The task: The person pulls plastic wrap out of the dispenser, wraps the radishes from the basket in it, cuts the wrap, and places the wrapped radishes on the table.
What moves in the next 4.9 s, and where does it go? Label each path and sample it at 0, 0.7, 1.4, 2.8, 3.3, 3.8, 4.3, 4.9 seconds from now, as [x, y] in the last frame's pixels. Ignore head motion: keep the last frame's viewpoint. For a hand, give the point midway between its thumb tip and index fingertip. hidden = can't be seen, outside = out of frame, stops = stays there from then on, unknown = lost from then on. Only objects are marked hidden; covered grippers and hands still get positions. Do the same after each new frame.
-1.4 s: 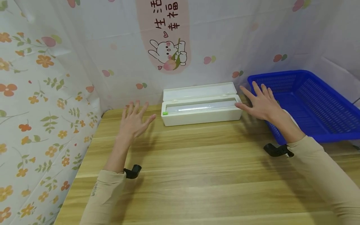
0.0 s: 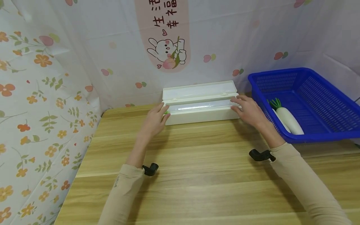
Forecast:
clear plastic wrap sheet: [200, 107] [201, 108] [201, 107] [201, 96] [200, 91] [201, 85] [201, 79] [203, 76]
left hand: [171, 110] [173, 113] [173, 111] [169, 94] [166, 84] [163, 73] [160, 61] [157, 54]
right hand: [234, 103] [234, 105] [235, 102] [237, 83] [239, 73] [242, 60] [246, 46] [251, 37]

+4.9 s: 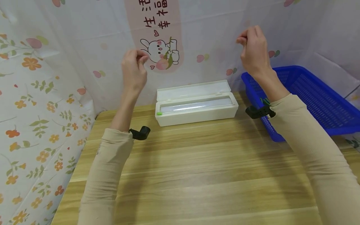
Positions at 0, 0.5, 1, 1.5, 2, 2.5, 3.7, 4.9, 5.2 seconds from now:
clear plastic wrap sheet: [195, 76] [195, 76] [197, 86] [199, 101] [201, 111] [205, 126] [202, 136] stops
left hand: [148, 55] [146, 57] [148, 73] [150, 98] [158, 123] [169, 144] [172, 163] [174, 162] [174, 161]
right hand: [242, 36] [246, 37] [254, 52] [259, 78] [262, 102] [261, 123] [242, 157] [239, 155] [239, 154]

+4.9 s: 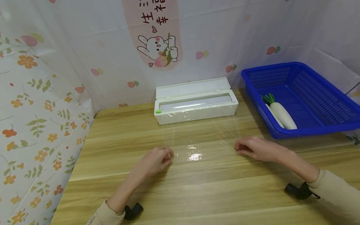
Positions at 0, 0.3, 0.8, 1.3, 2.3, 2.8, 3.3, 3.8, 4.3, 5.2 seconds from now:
white radish with green top: [281, 114] [281, 114] [281, 114] [281, 114] [281, 114] [280, 114] [281, 113] [281, 104] [277, 93] [239, 94]
right hand: [240, 153] [239, 152] [240, 137] [251, 113] [278, 98] [281, 106] [285, 115] [283, 100] [279, 89] [243, 95]

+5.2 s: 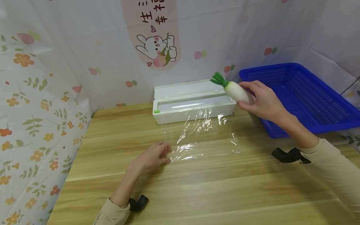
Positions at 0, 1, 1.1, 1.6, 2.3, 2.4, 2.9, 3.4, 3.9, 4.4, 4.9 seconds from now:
clear plastic wrap sheet: [200, 135] [200, 139] [200, 140] [200, 139] [200, 139] [200, 139] [200, 138] [199, 137] [200, 136] [200, 133] [199, 128]
white radish with green top: [237, 93] [198, 131] [197, 133] [195, 136] [195, 134] [195, 133] [196, 132] stops
left hand: [171, 158] [172, 158] [172, 158] [172, 157] [172, 156] [172, 156] [171, 160] [169, 159] [169, 157] [168, 153] [166, 142]
right hand: [241, 95] [202, 131] [201, 132] [198, 136] [200, 132] [200, 132] [213, 131] [228, 140] [238, 150] [240, 142] [240, 130]

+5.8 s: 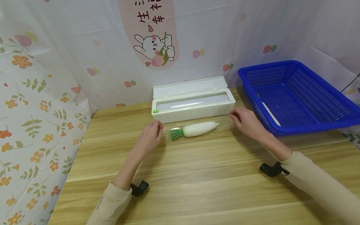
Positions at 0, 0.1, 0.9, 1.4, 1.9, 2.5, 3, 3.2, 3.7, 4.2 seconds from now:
clear plastic wrap sheet: [196, 125] [197, 125] [197, 124] [196, 123] [196, 123] [196, 122] [195, 124] [195, 124] [194, 124] [187, 125]
left hand: [163, 129] [163, 128] [165, 129] [164, 128] [166, 128] [165, 128] [166, 129] [166, 129] [162, 126] [152, 119]
right hand: [232, 115] [232, 115] [230, 117] [231, 116] [230, 117] [228, 120] [228, 119] [229, 118] [233, 111] [230, 100]

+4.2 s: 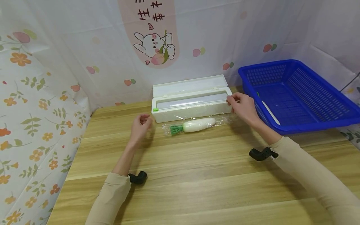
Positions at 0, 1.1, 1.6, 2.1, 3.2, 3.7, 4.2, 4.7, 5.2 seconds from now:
small green slide cutter: [155, 109] [155, 109] [155, 109] [155, 109] [156, 109] [157, 108] [157, 108] [158, 109] [170, 107]
left hand: [152, 118] [162, 108] stops
right hand: [230, 99] [199, 98] [183, 100] [165, 106] [158, 110] [159, 110] [160, 110] [161, 109] [172, 108]

